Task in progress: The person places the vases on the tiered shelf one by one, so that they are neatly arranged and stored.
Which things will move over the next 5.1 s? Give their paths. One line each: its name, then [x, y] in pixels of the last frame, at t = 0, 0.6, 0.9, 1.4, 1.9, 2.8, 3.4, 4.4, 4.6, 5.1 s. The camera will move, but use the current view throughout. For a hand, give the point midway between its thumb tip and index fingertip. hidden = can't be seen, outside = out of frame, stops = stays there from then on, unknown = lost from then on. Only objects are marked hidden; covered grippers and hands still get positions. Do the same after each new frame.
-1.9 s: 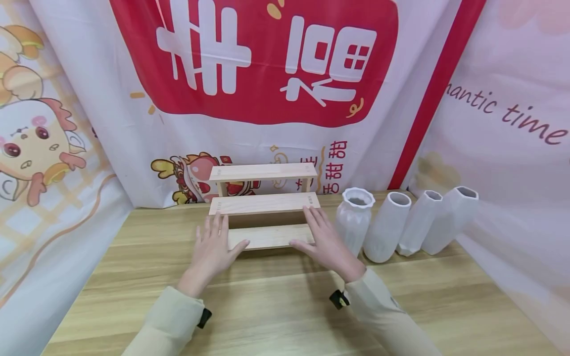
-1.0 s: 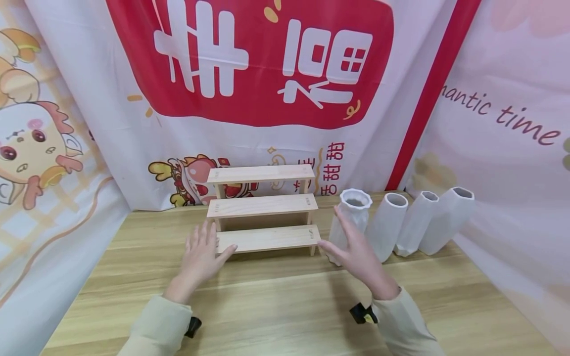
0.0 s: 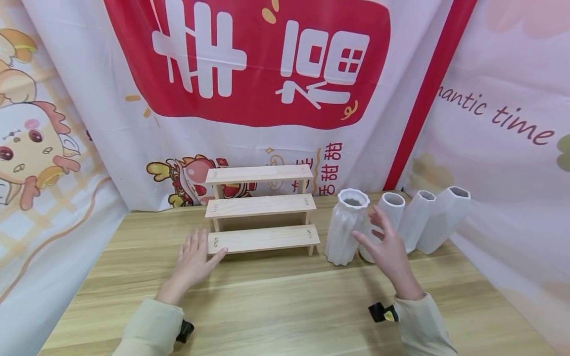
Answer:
white ribbed vase with scalloped rim: [346, 227] [346, 227] [346, 227] [346, 227] [346, 227] [346, 226] [345, 227] [345, 226] [346, 222] [343, 214]
right hand: [359, 218] [356, 215] [353, 212] [351, 211] [349, 211] [348, 212] [347, 212] [348, 210] [349, 207] [346, 197]

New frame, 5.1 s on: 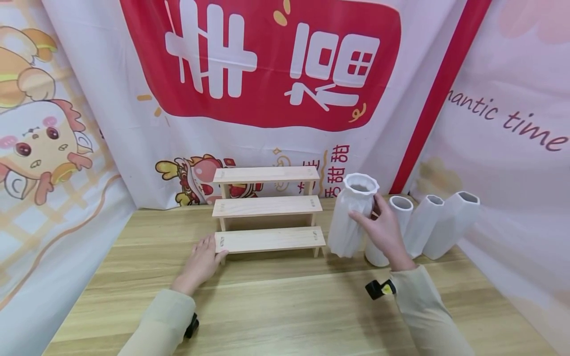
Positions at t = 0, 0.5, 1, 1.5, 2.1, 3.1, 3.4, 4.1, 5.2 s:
white ribbed vase with scalloped rim: [351, 216] [338, 209] [320, 203] [303, 203] [283, 204] [255, 212] [250, 212] [244, 212] [241, 213]
right hand: [353, 199] [340, 192] [320, 187] [301, 188] [280, 188] [252, 194] [246, 195] [241, 194] [239, 195]

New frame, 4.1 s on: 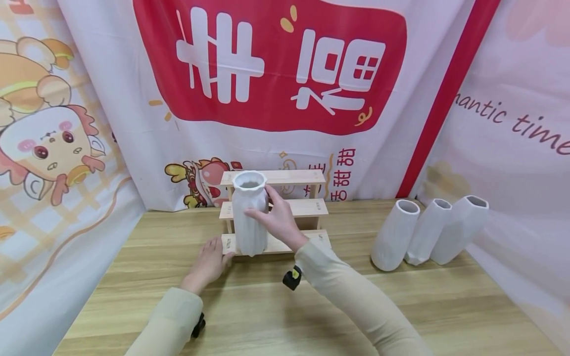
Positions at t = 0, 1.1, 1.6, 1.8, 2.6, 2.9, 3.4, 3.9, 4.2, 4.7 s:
right hand: [247, 196] [246, 197] [246, 197] [246, 197] [258, 194] [267, 193] [283, 197] [297, 203] [305, 207] [317, 214]

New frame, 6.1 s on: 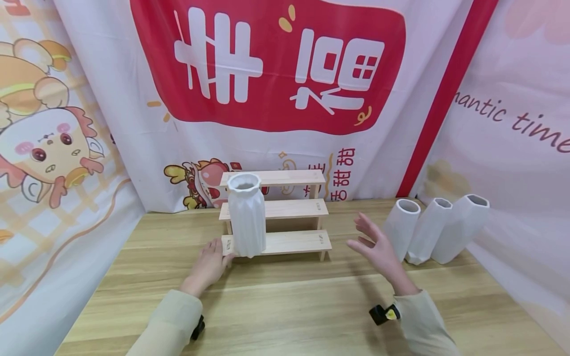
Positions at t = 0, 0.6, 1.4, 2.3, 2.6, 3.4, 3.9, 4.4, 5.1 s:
right hand: [348, 225] [369, 225] [399, 223] [417, 220] [417, 219] [409, 209] [407, 205] stops

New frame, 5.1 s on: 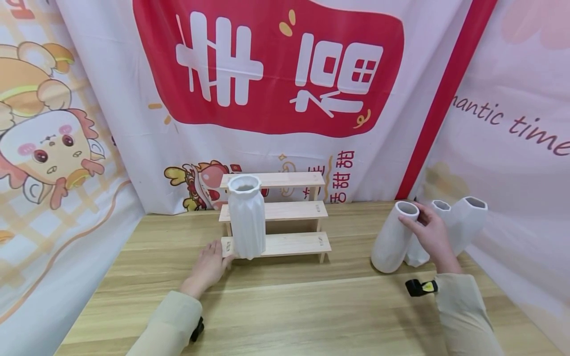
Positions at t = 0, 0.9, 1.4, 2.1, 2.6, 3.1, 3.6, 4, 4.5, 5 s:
smooth white tapered vase: [395, 236] [394, 237] [390, 231] [373, 222] [356, 218] [340, 214] [322, 214] [310, 216] [304, 216] [302, 215]
right hand: [402, 208] [400, 208] [393, 202] [375, 191] [356, 187] [338, 185] [320, 185] [307, 186] [299, 187] [298, 186]

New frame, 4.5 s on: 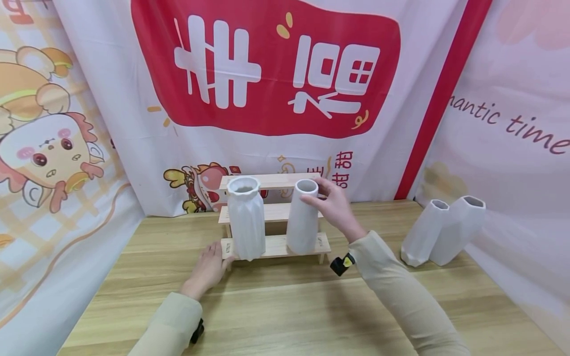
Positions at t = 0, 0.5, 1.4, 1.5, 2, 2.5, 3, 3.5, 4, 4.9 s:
right hand: [298, 188] [296, 186] [297, 186] [297, 186] [300, 186] [313, 186] [334, 184] [357, 181] [381, 182] [420, 185]

